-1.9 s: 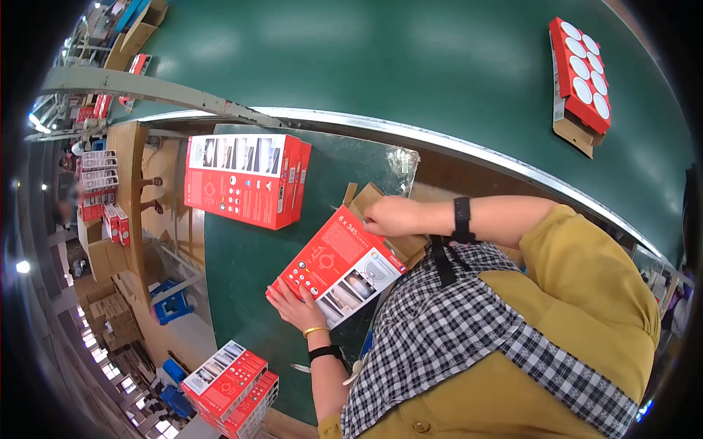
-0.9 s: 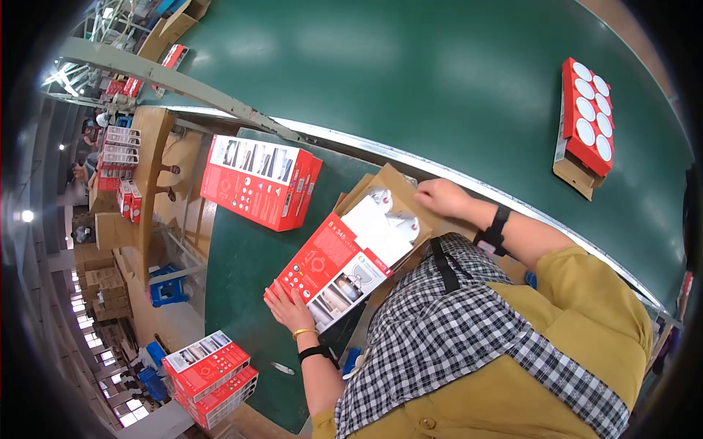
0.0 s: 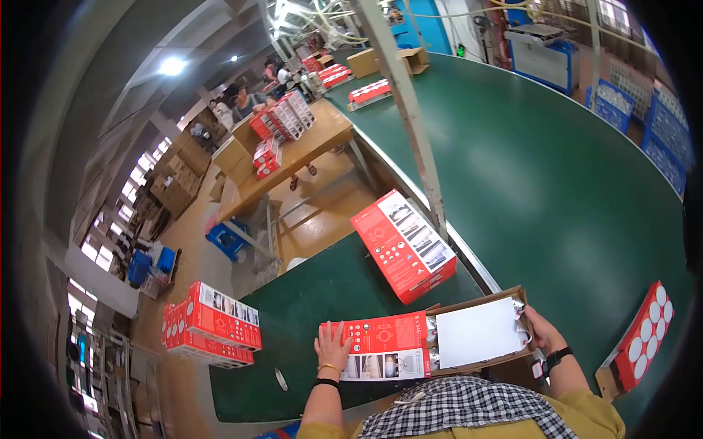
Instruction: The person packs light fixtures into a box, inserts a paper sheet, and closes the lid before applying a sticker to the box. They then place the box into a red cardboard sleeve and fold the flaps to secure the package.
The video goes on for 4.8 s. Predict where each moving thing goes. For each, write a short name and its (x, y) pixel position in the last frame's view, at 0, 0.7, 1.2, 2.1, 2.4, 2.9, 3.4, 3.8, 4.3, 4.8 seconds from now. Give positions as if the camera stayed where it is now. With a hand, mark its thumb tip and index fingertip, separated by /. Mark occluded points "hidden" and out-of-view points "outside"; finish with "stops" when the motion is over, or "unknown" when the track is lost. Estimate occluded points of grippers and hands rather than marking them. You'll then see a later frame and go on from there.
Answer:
red XANLITE product box: (379, 347) (431, 337) stops
cardboard tray of eight light fixtures: (479, 333) (503, 326) (403, 342) (360, 351) stops
white paper sheet: (477, 333) (477, 333) (365, 361) (250, 379) stops
left hand: (351, 340)/(340, 323) (418, 334)/(418, 323) (351, 355)/(337, 346) (248, 369)/(247, 366) (287, 336)/(287, 334) (295, 343)/(295, 339) (297, 365)/(297, 363) (300, 358)/(298, 355) (325, 366)/(325, 364) (325, 366)/(325, 364)
right hand: (525, 308)/(514, 312) (563, 309)/(552, 308) (470, 319)/(456, 317) (389, 335)/(394, 320) (308, 369)/(298, 361) (309, 360)/(303, 348) (313, 362)/(300, 355) (341, 378)/(334, 370) stops

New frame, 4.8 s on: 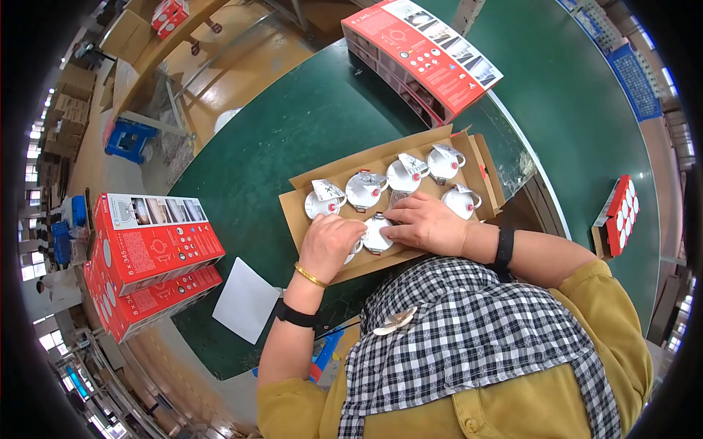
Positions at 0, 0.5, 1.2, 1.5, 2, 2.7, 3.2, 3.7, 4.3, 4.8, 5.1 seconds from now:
left hand: (362, 235)/(361, 231) (361, 235)/(361, 230) (331, 198)/(331, 190) (350, 170)/(349, 166) (347, 170)/(347, 165) (398, 208)/(404, 202) (392, 161)/(394, 156) stops
right hand: (400, 242)/(386, 231) (398, 240)/(384, 229) (385, 198)/(373, 185) (386, 197)/(372, 184) (386, 196)/(372, 182) (437, 216)/(430, 202) (427, 205)/(416, 189) (428, 184)/(421, 170) stops

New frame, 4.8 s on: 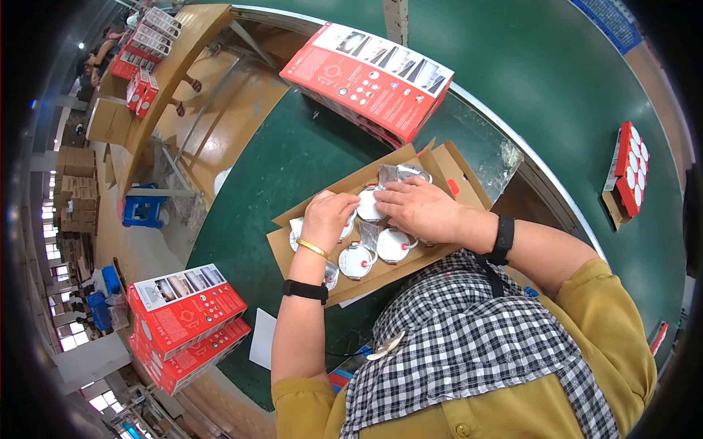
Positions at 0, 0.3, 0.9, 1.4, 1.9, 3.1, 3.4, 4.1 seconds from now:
cardboard tray of eight light fixtures: (362, 225) (362, 225) (362, 225) (362, 225) (362, 225) (362, 225) (362, 225) (395, 233)
left hand: (355, 206)/(354, 202) (356, 205)/(355, 201) (394, 184)/(395, 180) (397, 183)/(395, 180) (405, 192)/(405, 187) (382, 221)/(383, 212) (303, 297)/(277, 270) (355, 316)/(333, 304)
right hand: (395, 222)/(384, 206) (395, 221)/(383, 207) (427, 190)/(423, 184) (429, 191)/(423, 181) (448, 228)/(437, 217) (467, 221)/(455, 207) (476, 223)/(458, 186) (480, 247)/(472, 210)

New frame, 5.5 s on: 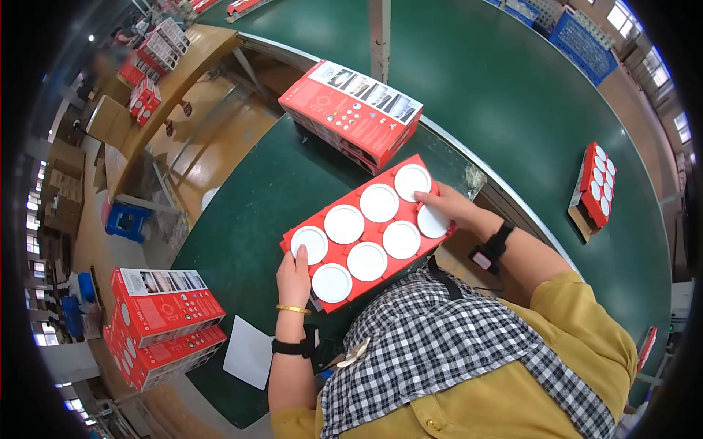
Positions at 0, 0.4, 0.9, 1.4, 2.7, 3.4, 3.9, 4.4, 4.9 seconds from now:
red XANLITE product box: (319, 305) (319, 305) (366, 266) (345, 243) (353, 292) (363, 283) (373, 283) (383, 294) (392, 269)
cardboard tray of eight light fixtures: (369, 233) (435, 255) (470, 254) (478, 234) (476, 225) (466, 239) (472, 239) (469, 229) (462, 223)
left hand: (302, 246)/(301, 261) (341, 244)/(345, 258) (350, 256)/(344, 236) (329, 324)/(312, 303) (407, 309)/(396, 293) (412, 320)/(406, 314) (426, 327)/(417, 313) (440, 323)/(429, 315) (451, 291)/(441, 277)
right hand: (417, 194)/(416, 189) (498, 226)/(489, 231) (534, 250)/(523, 252) (543, 218)/(532, 222) (540, 192)/(529, 197) (524, 198)/(516, 205) (528, 203)/(522, 211) (540, 200)/(530, 201) (528, 196)/(518, 194)

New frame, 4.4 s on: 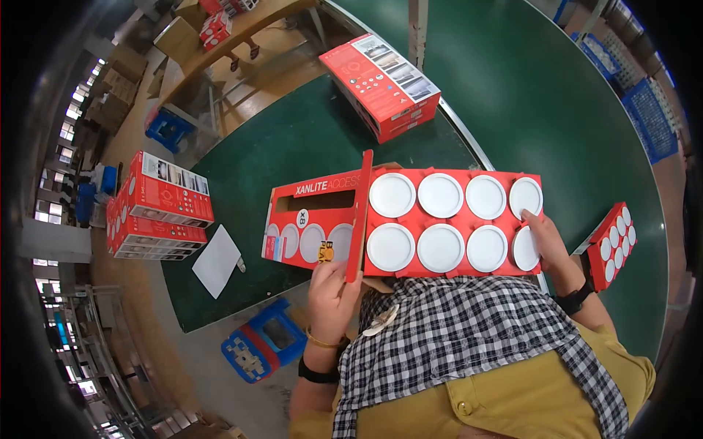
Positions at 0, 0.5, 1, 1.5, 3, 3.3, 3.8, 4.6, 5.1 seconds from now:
red XANLITE product box: (316, 223) (331, 202) (341, 189) (369, 192) (270, 199) (261, 196) (236, 171) (246, 231) (242, 221)
cardboard tray of eight light fixtures: (450, 223) (442, 209) (428, 202) (436, 202) (333, 238) (318, 235) (271, 196) (263, 197) (268, 192)
left hand: (358, 275)/(352, 264) (382, 251)/(378, 233) (403, 230)/(401, 215) (421, 239)/(417, 234) (271, 241)/(281, 242) (261, 238)/(271, 237) (205, 202)/(224, 201) (234, 250)/(241, 237) (225, 296)/(222, 296)
right hand: (523, 212)/(517, 213) (505, 196)/(501, 197) (452, 189)/(451, 190) (438, 189)/(436, 187) (354, 247)/(308, 218) (321, 249)/(281, 234) (286, 231)/(246, 205) (298, 194)/(263, 189) (287, 190)/(253, 181)

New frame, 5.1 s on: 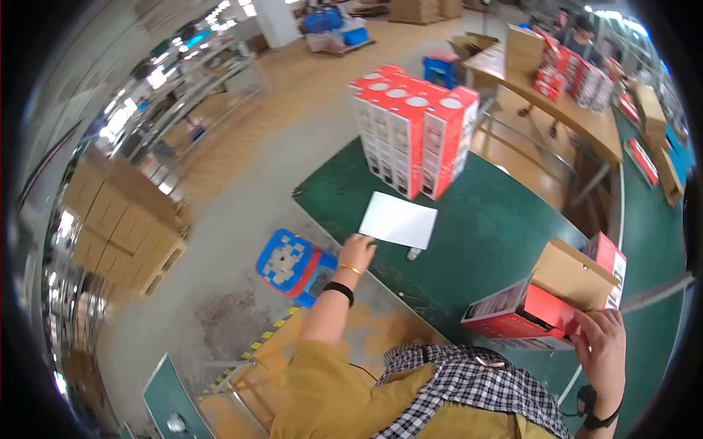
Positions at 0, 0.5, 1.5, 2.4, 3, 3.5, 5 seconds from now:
red XANLITE product box: (538, 307) (544, 300) (576, 352) (576, 352) (576, 352) (577, 334) (564, 314)
white paper sheet: (398, 221) (401, 218) (568, 365) (551, 402) (629, 348) (618, 362) (562, 356)
left hand: (375, 248)/(373, 244) (387, 235)/(393, 228) (499, 434)/(539, 422) (527, 421)/(543, 386) (538, 352)/(550, 342) (541, 343)/(550, 330) (519, 358)/(541, 343)
right hand: (578, 343)/(583, 319) (577, 351)/(587, 322) (634, 359)/(592, 337) (576, 413)/(579, 384) (640, 384)/(642, 372) (629, 393)/(644, 366) (599, 358)/(596, 347)

